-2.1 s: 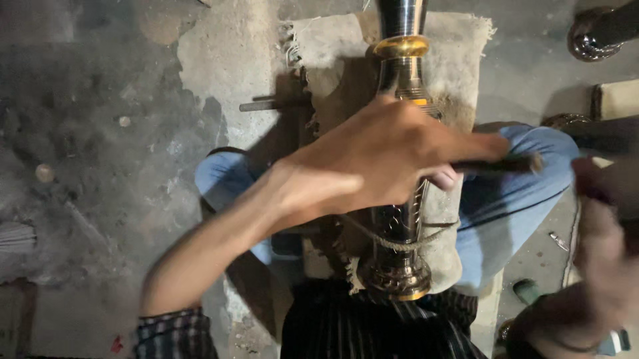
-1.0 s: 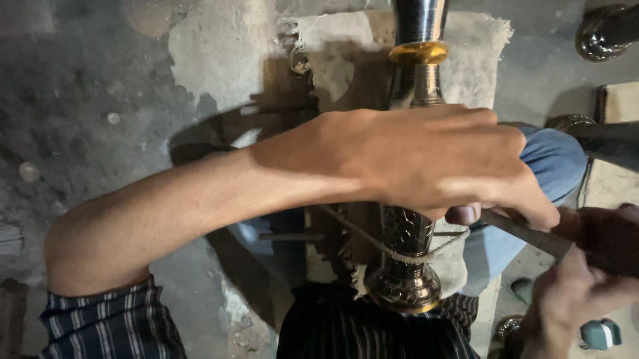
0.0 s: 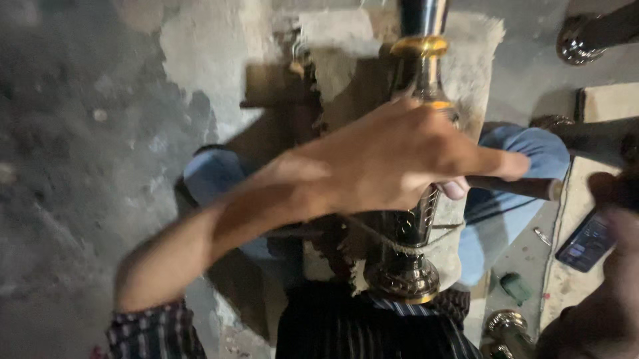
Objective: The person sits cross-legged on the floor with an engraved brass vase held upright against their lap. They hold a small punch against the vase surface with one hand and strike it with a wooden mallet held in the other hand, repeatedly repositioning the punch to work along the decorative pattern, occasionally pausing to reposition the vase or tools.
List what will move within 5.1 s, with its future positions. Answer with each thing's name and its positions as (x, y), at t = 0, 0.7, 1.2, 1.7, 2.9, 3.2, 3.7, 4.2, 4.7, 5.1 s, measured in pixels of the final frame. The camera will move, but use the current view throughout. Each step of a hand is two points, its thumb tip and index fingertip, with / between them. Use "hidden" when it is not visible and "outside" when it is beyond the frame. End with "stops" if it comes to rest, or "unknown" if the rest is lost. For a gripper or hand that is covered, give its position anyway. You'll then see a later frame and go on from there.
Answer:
metal engraving punch: (499, 184) (439, 144) (396, 166) (338, 140) (465, 139) (473, 143) (491, 171) (498, 210) (488, 231) (527, 145)
wooden mallet stick: (619, 191) outside (540, 76) (637, 65) (543, 54) (600, 78) (600, 151) (558, 216) (542, 269) (585, 239)
left hand: (454, 153)/(532, 161) (421, 160)/(437, 142) (386, 169)/(404, 167) (364, 159)/(349, 151) (426, 153)/(462, 129) (429, 154)/(469, 137) (440, 153)/(511, 156) (442, 157)/(524, 188) (457, 180)/(525, 219) (507, 155)/(541, 178)
right hand: (628, 219)/(605, 204) (576, 105)/(570, 41) (513, 82)/(494, 22) (571, 126)/(619, 73) (547, 100)/(545, 89) (548, 106)/(538, 99) (574, 176)/(575, 157) (561, 224)/(600, 208) (519, 239)/(578, 247) (505, 231)/(586, 233)

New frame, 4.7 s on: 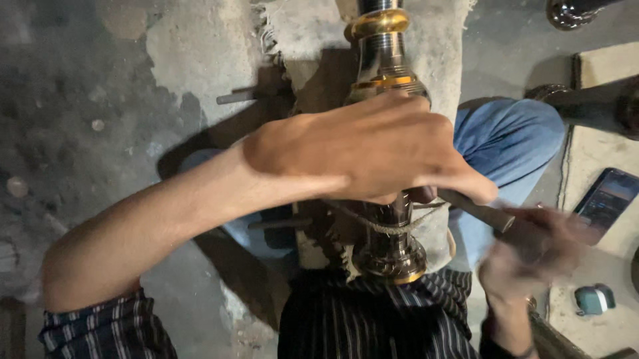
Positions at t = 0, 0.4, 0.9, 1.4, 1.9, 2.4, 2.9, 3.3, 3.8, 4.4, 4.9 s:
metal engraving punch: (464, 204) (477, 109) (500, 136) (495, 168) (495, 166) (477, 139) (476, 126) (432, 120) (391, 118) (392, 122) (398, 121)
wooden mallet stick: (534, 242) (578, 208) (538, 171) (571, 188) (570, 194) (578, 169) (585, 147) (544, 73) (505, 109) (552, 74) (472, 14)
left hand: (432, 155)/(501, 189) (461, 121)/(492, 142) (464, 143)/(543, 118) (450, 155)/(518, 148) (440, 128)/(521, 143) (404, 113)/(494, 116) (401, 112)/(494, 104) (399, 119)/(437, 108) (397, 130)/(401, 120) (401, 133)/(399, 113) (390, 133)/(402, 119)
right hand: (511, 213)/(569, 216) (497, 206)/(579, 202) (477, 181)/(533, 166) (516, 177)/(567, 172) (513, 178)/(578, 166) (562, 149)/(577, 143) (563, 137)/(578, 113) (539, 96)/(551, 23) (526, 128)/(525, 49) (489, 124)/(522, 105) (526, 87)/(558, 20)

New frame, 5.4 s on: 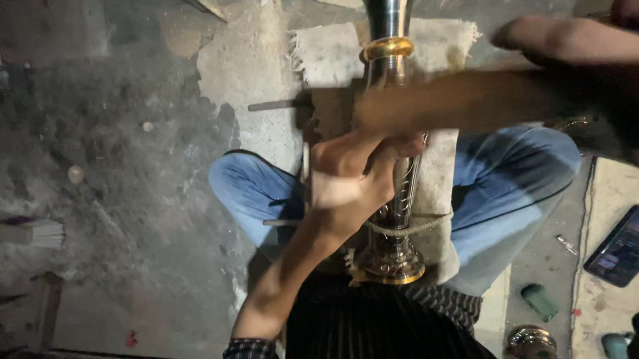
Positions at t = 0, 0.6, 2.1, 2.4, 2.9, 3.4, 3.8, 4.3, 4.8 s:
metal engraving punch: (405, 128) (415, 126) (476, 157) (475, 174) (402, 97) (409, 120) (373, 119) (365, 151) hidden
wooden mallet stick: (484, 100) (526, 67) (548, 161) (588, 193) (560, 162) (596, 73) (542, 87) (576, 71) (311, 156)
left hand: (394, 138)/(408, 131) (398, 149)/(412, 119) (421, 148)/(493, 137) (433, 160)/(499, 157) (415, 126)/(419, 106) (395, 136)/(413, 116) (399, 136)/(396, 126) (382, 150)/(381, 146) (385, 152)/(376, 148)
right hand: (519, 90)/(528, 42) (534, 100)/(533, 67) (525, 159)/(577, 129) (521, 171)/(571, 161) (508, 159)/(538, 154) (521, 116)/(552, 71) (531, 131)/(546, 63) (511, 118)/(540, 102) (424, 120)/(378, 65)

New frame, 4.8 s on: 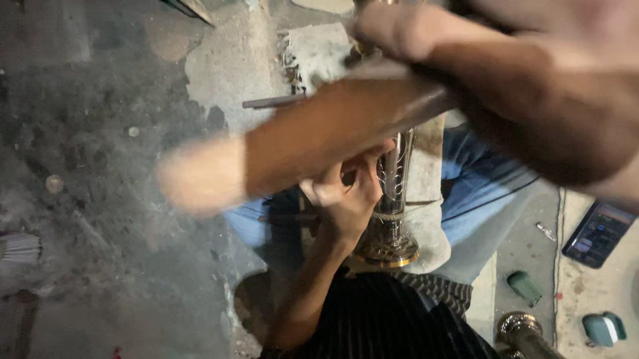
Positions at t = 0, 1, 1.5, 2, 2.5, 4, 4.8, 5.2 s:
metal engraving punch: hidden hidden (429, 119) (453, 131) (463, 160) (407, 119) (352, 126) (325, 129)
wooden mallet stick: (315, 135) (460, 79) (583, 112) (566, 117) (562, 167) (530, 28) (392, 103) (547, 104)
left hand: (379, 139)/(371, 135) (392, 140)/(396, 127) (398, 130)/(421, 119) (397, 138)/(451, 127) (400, 139)/(475, 135) (393, 138)/(406, 114) (372, 143)/(382, 136) (355, 137)/(342, 133)
right hand: (420, 96)/(376, 46) (507, 96)/(483, 58) (546, 106)/(530, 85) (532, 147)/(525, 129) (517, 148)/(561, 141) (461, 79)/(456, 34) (458, 62)/(419, 30) (503, 136)/(533, 103)

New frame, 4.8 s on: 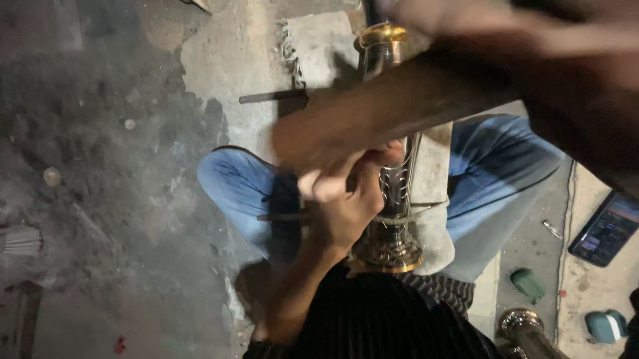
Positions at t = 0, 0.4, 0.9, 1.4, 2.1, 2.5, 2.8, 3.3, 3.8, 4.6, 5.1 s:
metal engraving punch: (355, 127) (326, 131) (374, 119) hidden hidden hidden hidden (357, 80) (479, 123) (474, 135) (457, 118)
wooden mallet stick: (399, 105) (567, 103) (602, 51) (368, 109) (397, 121) (420, 92) (414, 94) (510, 143) (497, 135) (573, 167) (543, 113)
left hand: (377, 145)/(387, 139) (358, 139)/(345, 135) (395, 121)/(383, 115) (382, 132)/(378, 126) (381, 134)/(385, 131) (384, 135)/(387, 128) (377, 133)/(387, 126) (377, 107)/(371, 78) (432, 114)/(509, 101) (427, 106)/(507, 108) (405, 112)/(473, 102)
right hand: (475, 61)/(432, 24) (517, 137)/(552, 102) (530, 88)/(572, 58) (390, 76)/(365, 52) (491, 78)/(465, 44) (448, 75)/outside (502, 82)/(474, 32) (476, 150)/(503, 151) (458, 152)/(480, 142) (520, 152)/(570, 128) (544, 138)/(557, 120)

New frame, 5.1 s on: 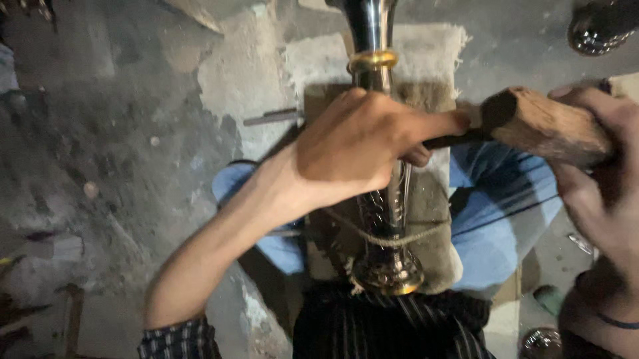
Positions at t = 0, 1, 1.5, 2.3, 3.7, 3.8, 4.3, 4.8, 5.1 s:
metal engraving punch: (449, 140) (409, 124) (392, 140) (388, 126) (344, 114) (347, 112) (439, 110) (452, 141) (449, 151)
wooden mallet stick: (549, 128) (581, 36) (437, 89) outside (564, 178) (551, 138) outside outside outside
left hand: (398, 133)/(463, 125) (389, 144)/(401, 123) (375, 149)/(385, 132) (376, 150)/(382, 125) (365, 130)/(358, 124) (365, 129)/(359, 127) (412, 124)/(431, 95) (423, 116)/(480, 109) (429, 132)/(476, 124)
right hand: (552, 154)/(565, 135) (530, 89)/(493, 46) (509, 87)/(462, 35) (506, 71)/(447, 9) (478, 183)/(516, 157) (460, 167)/(493, 145) (632, 146)/(607, 143) (613, 195)/(609, 193) (599, 212)/(609, 215)

